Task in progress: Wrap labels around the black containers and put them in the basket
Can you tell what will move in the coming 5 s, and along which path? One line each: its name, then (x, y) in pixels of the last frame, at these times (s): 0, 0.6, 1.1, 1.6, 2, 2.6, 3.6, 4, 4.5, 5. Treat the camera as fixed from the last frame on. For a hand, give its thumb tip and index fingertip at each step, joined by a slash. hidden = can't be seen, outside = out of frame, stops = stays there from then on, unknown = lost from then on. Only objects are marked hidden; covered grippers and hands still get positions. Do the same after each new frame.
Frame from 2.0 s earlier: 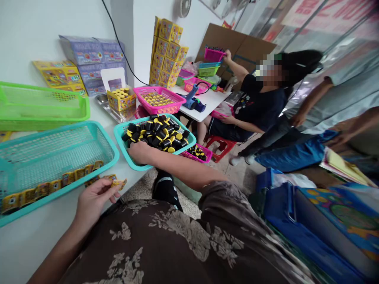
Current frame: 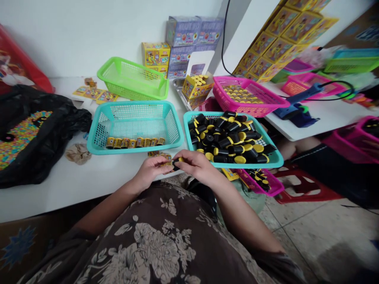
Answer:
black container with yellow lid: (178, 163) (171, 164) (171, 162) (168, 166) (171, 163) (176, 159) (169, 164) (152, 144) (131, 137) (116, 132)
yellow printed label sleeve: (168, 165) (165, 168) (167, 165) (164, 169) (168, 162) (176, 158) (168, 164) (151, 144) (131, 137) (116, 132)
left hand: (174, 167)/(172, 167) (170, 161)/(170, 165) (168, 159)/(168, 160) (166, 158)/(168, 160) (169, 158)/(169, 157) (175, 154)/(175, 156) (174, 164)/(169, 161) (155, 148)/(157, 134) (119, 137)/(117, 129) (156, 158)/(147, 163)
right hand: (175, 163)/(173, 163) (171, 167)/(167, 159) (168, 168)/(165, 154) (169, 169)/(169, 161) (173, 168)/(173, 157) (181, 168)/(179, 157) (174, 172)/(176, 162) (178, 161)/(179, 150) (169, 171)/(167, 170) (169, 161)/(171, 161)

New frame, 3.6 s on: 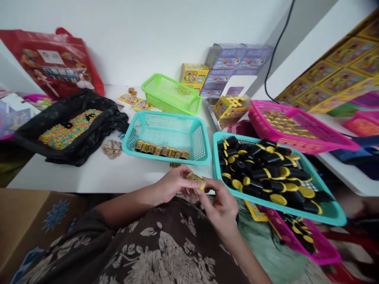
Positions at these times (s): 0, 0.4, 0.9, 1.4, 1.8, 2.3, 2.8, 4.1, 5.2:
black container with yellow lid: (197, 181) (184, 157) (162, 145) (148, 137) stops
yellow printed label sleeve: (195, 181) (182, 157) (161, 144) (148, 137) stops
black container with yellow lid: hidden hidden hidden hidden hidden hidden hidden (203, 178) (195, 175)
left hand: (204, 183)/(196, 177) (185, 161)/(190, 148) (148, 141)/(147, 134) (182, 170)/(172, 173) (179, 172)/(174, 174) (181, 174)/(173, 178) (187, 177)/(183, 182) (196, 185)/(187, 184) (191, 183)/(190, 180)
right hand: (200, 190)/(204, 181) (207, 181)/(209, 170) (192, 187)/(190, 186) (192, 177)/(193, 177) (187, 180)/(189, 177) (187, 179)/(184, 174) (195, 183)/(194, 184) (202, 181)/(201, 171) (192, 175)/(198, 173)

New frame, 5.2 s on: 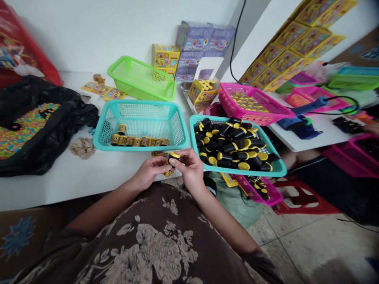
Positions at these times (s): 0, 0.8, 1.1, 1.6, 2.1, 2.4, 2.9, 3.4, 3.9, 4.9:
black container with yellow lid: (174, 159) (174, 161) (174, 162) (175, 163) (171, 163) (171, 164) (171, 167) (172, 166) (172, 164) (169, 164)
left hand: (171, 167)/(171, 165) (173, 171)/(173, 168) (171, 170)/(171, 167) (170, 169)/(169, 166) (170, 168)/(169, 165) (170, 168)/(170, 168) (168, 162)/(169, 162) (168, 158)/(170, 159) stops
right hand: (171, 160)/(177, 157) (176, 157)/(182, 157) (174, 161)/(182, 159) (171, 162)/(180, 162) (171, 161)/(175, 163) (175, 160)/(176, 160) (170, 170)/(172, 161) (170, 173)/(171, 160) (174, 169)/(174, 158) (172, 170)/(170, 160)

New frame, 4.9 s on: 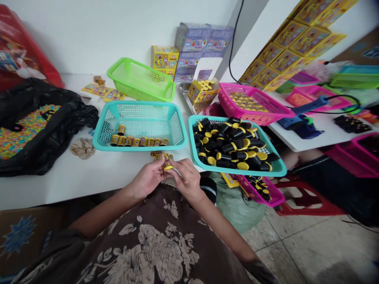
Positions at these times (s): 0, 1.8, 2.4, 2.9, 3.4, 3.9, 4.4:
black container with yellow lid: (167, 164) hidden (130, 131) stops
yellow printed label sleeve: (167, 163) hidden (130, 131) stops
yellow printed label sleeve: hidden (165, 162) (165, 162) (160, 160) (174, 163) (168, 159) (166, 161)
left hand: (164, 156)/(169, 159) (136, 132)/(127, 130) (161, 158)/(156, 161) (156, 157)/(157, 160) (173, 164)/(172, 167) (170, 167)/(160, 172) (168, 167)/(159, 170)
right hand: (171, 170)/(168, 160) (171, 170)/(171, 172) (170, 167)/(168, 166) (167, 168)/(163, 164) (175, 163)/(178, 168) (235, 126)/(243, 128) (228, 126)/(231, 122)

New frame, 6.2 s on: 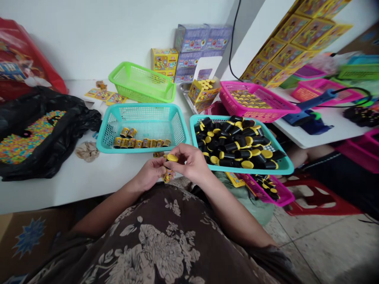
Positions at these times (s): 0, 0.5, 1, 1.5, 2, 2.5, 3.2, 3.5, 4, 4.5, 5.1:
yellow printed label sleeve: (166, 173) (167, 170) (168, 170) (168, 167) (169, 161) stops
left hand: (167, 170)/(169, 168) (171, 167)/(171, 166) (168, 163)/(174, 164) (165, 157)/(172, 161) (171, 157)/(172, 157) (169, 153)/(173, 153) (171, 155)/(175, 158) (173, 157)/(175, 161) (171, 157)/(175, 161) (171, 156)/(174, 160) (171, 156)/(173, 159)
right hand: (166, 162)/(172, 160) (172, 162)/(174, 161) (173, 167)/(168, 155) (169, 170)/(170, 161) (171, 171)/(171, 157) (175, 167)/(173, 157) (178, 167)/(175, 157) (179, 168)/(173, 160) (177, 169)/(173, 160) stops

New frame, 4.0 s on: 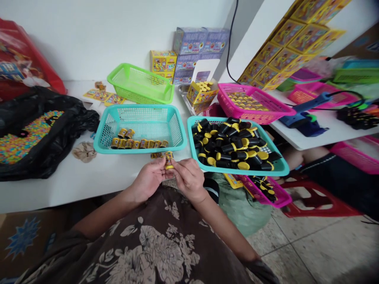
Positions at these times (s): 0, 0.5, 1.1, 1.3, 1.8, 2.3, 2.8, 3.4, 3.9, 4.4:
black container with yellow lid: (169, 161) (169, 161) (168, 162) (170, 161) (170, 161) (167, 164) (161, 160) (142, 144) (131, 135) (131, 135)
yellow printed label sleeve: (169, 159) (169, 160) (168, 160) (169, 160) (168, 160) (166, 162) (160, 160) (141, 144) (131, 135) (131, 135)
left hand: (167, 158)/(171, 162) (168, 157)/(171, 161) (168, 157)/(169, 159) (167, 157)/(169, 158) (170, 160)/(171, 161) (172, 162)/(168, 163) (168, 164)/(162, 161) (138, 138)/(131, 135) (168, 161)/(159, 166) (163, 158)/(163, 161)
right hand: (174, 170)/(169, 161) (173, 169)/(170, 159) (171, 169)/(170, 159) (172, 168)/(171, 160) (173, 168)/(169, 163) (173, 169)/(172, 167) (176, 164)/(172, 161) (171, 165)/(170, 166) (173, 164)/(177, 172) (175, 162)/(176, 164)

